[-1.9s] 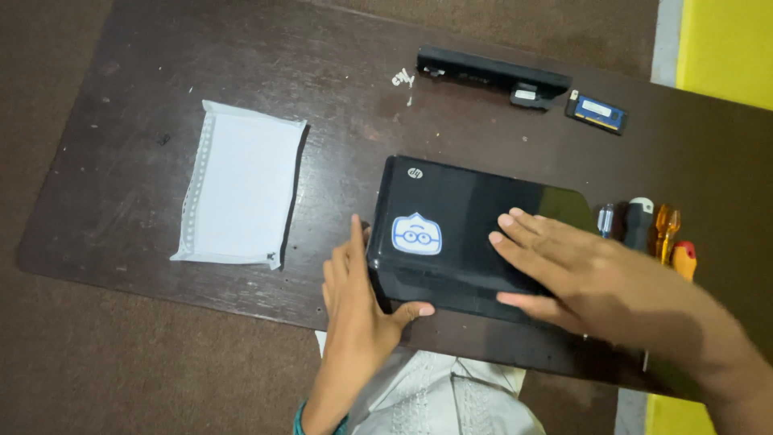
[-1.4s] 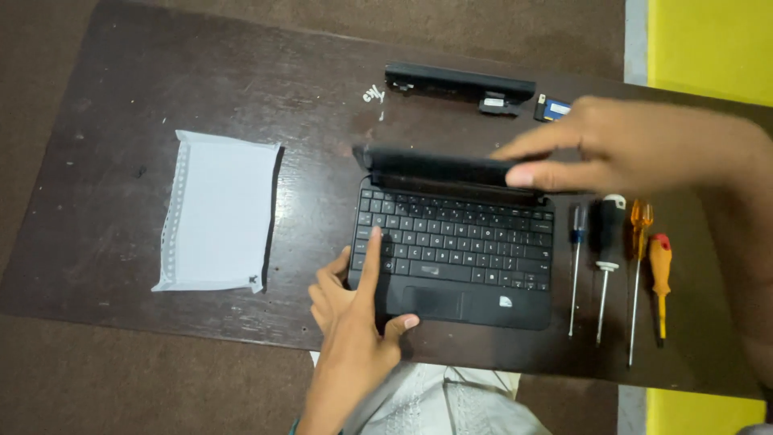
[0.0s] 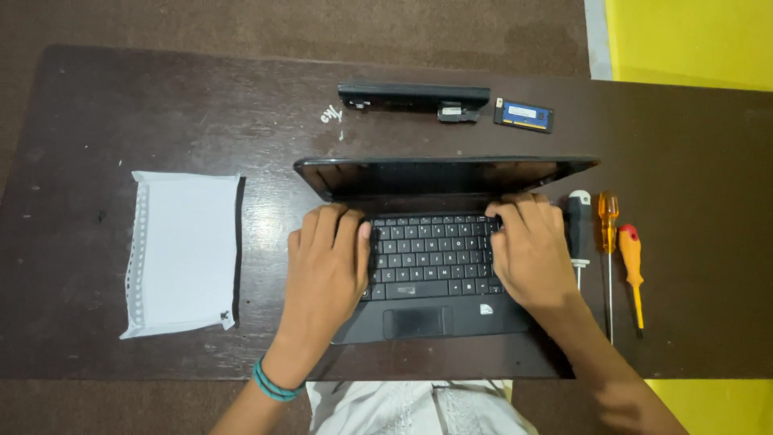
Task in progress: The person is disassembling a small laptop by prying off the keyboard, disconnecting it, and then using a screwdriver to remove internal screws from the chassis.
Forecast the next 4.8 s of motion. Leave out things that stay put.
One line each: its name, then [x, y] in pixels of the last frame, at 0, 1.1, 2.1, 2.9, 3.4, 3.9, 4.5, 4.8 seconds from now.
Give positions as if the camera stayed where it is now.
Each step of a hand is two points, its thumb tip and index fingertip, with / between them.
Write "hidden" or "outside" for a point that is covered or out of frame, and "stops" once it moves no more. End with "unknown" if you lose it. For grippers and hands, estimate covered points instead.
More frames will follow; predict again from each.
small black HP laptop: [432, 242] [432, 242] [432, 242] [432, 242] [431, 241] [433, 246] [463, 357] [458, 343]
left hand: [369, 228]/[362, 217] [364, 218]/[363, 224] [350, 236]/[353, 224] [341, 232]/[342, 221] [341, 220]/[306, 185] [335, 211]/[343, 197] [337, 347]/[329, 322] [360, 378]/[361, 381]
right hand: [504, 224]/[489, 215] [509, 228]/[496, 220] [525, 230]/[506, 219] [539, 224]/[515, 226] [511, 217]/[497, 206] [499, 220]/[503, 200] [569, 261]/[550, 252] [514, 323]/[563, 313]

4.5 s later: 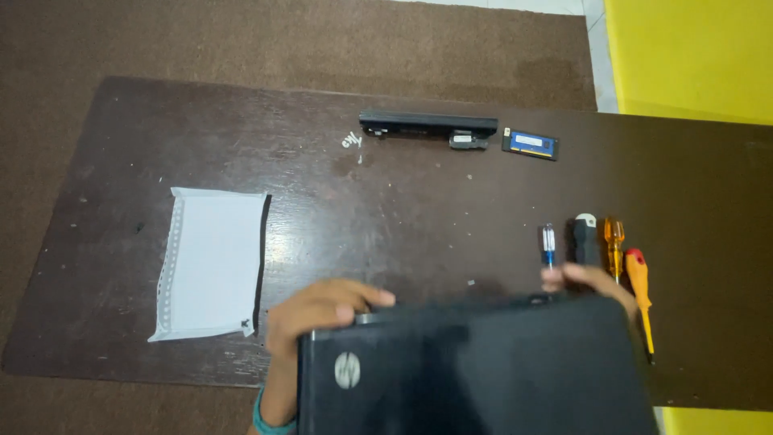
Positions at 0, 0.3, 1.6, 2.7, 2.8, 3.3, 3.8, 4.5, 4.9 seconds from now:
small black HP laptop: [471, 362] [466, 348] [467, 341] [437, 200] [436, 203] [434, 204] [434, 203] [433, 217] [439, 224]
black laptop keyboard: hidden hidden hidden [434, 217] [436, 221] [450, 227] [454, 226] [449, 237] [446, 240]
left hand: [357, 336]/[351, 313] [375, 371]/[375, 374] [383, 324]/[382, 319] [378, 176]/[350, 168] [394, 192]/[375, 184] [461, 211]/[444, 193] [449, 197]/[435, 188] [449, 213]/[442, 200] [449, 217]/[442, 205]
right hand: [574, 278]/[556, 270] [520, 333]/[566, 324] [527, 298]/[567, 270] [475, 181]/[467, 169] [466, 179]/[458, 172] [469, 178]/[460, 174] [456, 173]/[454, 189] [485, 220]/[482, 197] [486, 222]/[480, 199]

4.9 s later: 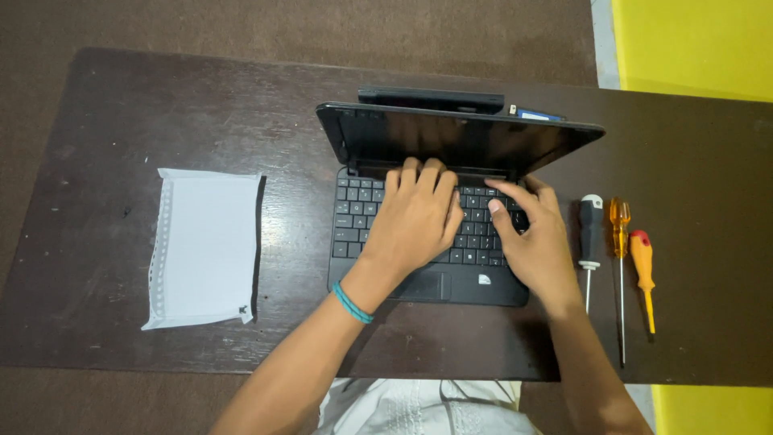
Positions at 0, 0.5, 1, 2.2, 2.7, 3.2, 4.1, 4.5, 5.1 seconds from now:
black laptop keyboard: [452, 222] [450, 221] [439, 224] [457, 211] [460, 213] [463, 217] [465, 286] [497, 354] [546, 315]
left hand: [456, 199]/[448, 186] [456, 195]/[448, 184] [357, 197]/[343, 176] [374, 171]/[382, 165] [376, 173]/[382, 168] [375, 173]/[384, 169] [358, 257]/[338, 211] [367, 391]/[376, 394] [453, 331]/[449, 336]
right hand: [494, 204]/[488, 180] [511, 202]/[522, 183] [534, 197]/[531, 179] [519, 277]/[515, 263] [523, 267]/[522, 264] [519, 248]/[529, 241] [588, 332]/[569, 284] [634, 420]/[583, 370] [698, 392]/[676, 343]

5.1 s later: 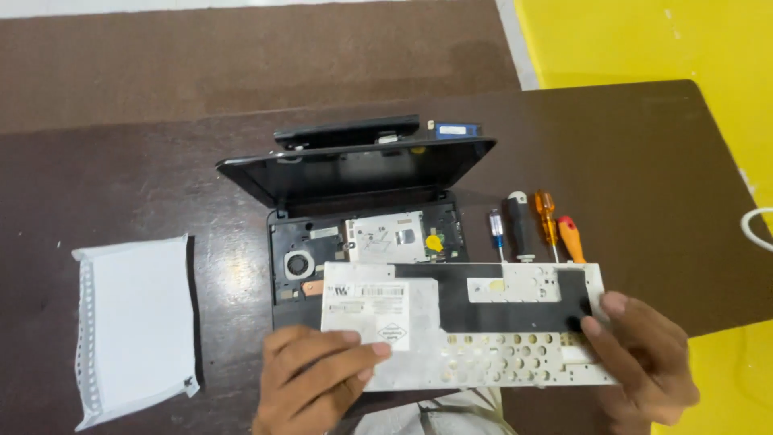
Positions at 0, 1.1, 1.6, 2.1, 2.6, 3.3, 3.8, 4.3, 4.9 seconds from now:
black laptop keyboard: [465, 326] [558, 140] [544, 155] [586, 146] [576, 137] stops
right hand: [615, 368]/[591, 325] [653, 108]/[662, 83] [638, 121]/[649, 100] [634, 140]/[653, 110] [515, 272]/[507, 255] [523, 244]/[534, 221] [526, 246]/[535, 232] [551, 219]/[560, 214] [567, 229]/[571, 223]

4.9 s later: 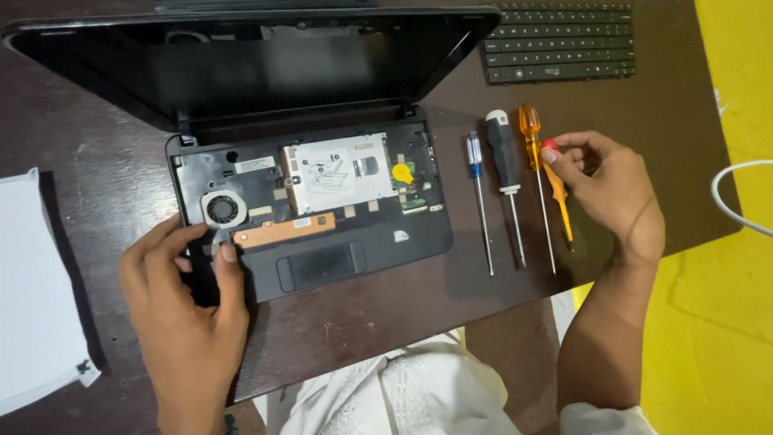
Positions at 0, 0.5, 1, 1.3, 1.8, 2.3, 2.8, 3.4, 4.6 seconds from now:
yellow screwdriver with red cap: [557, 185] [575, 193] [271, 186] [219, 195] [225, 200] [182, 256] [158, 237] [167, 250] [174, 242]
left hand: [227, 250]/[203, 228] [219, 257]/[202, 232] [174, 295]/[183, 238] [157, 277]/[150, 235] [164, 274]/[154, 236] [152, 272]/[147, 235] [154, 261]/[121, 205] [157, 268]/[168, 236] [189, 285]/[161, 233]
right hand: [547, 155]/[550, 149] [577, 158]/[561, 147] [257, 213]/[255, 166] [195, 223]/[203, 176] [195, 226]/[215, 177] [146, 260]/[139, 242] [167, 305]/[113, 233] [163, 258]/[162, 272] [117, 277]/[116, 263]

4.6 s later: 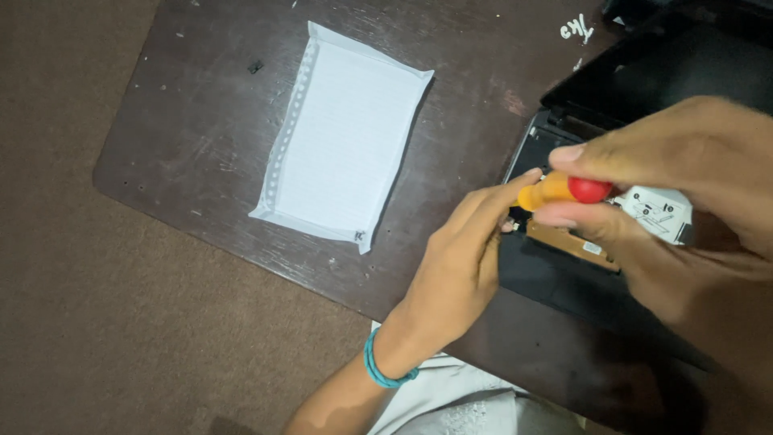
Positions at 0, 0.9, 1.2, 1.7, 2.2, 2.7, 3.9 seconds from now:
yellow screwdriver with red cap: [553, 191] [537, 205] [532, 193] [525, 189] [550, 175] [597, 163] [681, 132]
tiny dark screw: hidden hidden hidden hidden hidden [509, 203] [347, 35]
left hand: [494, 224]/[534, 175] [515, 199]/[517, 200] [516, 210]/[533, 186] [500, 199]/[522, 175] [520, 199]/[527, 192] [502, 209]/[514, 201] [307, 103]/[331, 82]
right hand: [549, 202]/[541, 187] [552, 262]/[523, 202] [547, 199]/[523, 146] [546, 212]/[508, 164] [519, 219]/[522, 153] [557, 196]/[563, 137] [631, 158]/[663, 89]

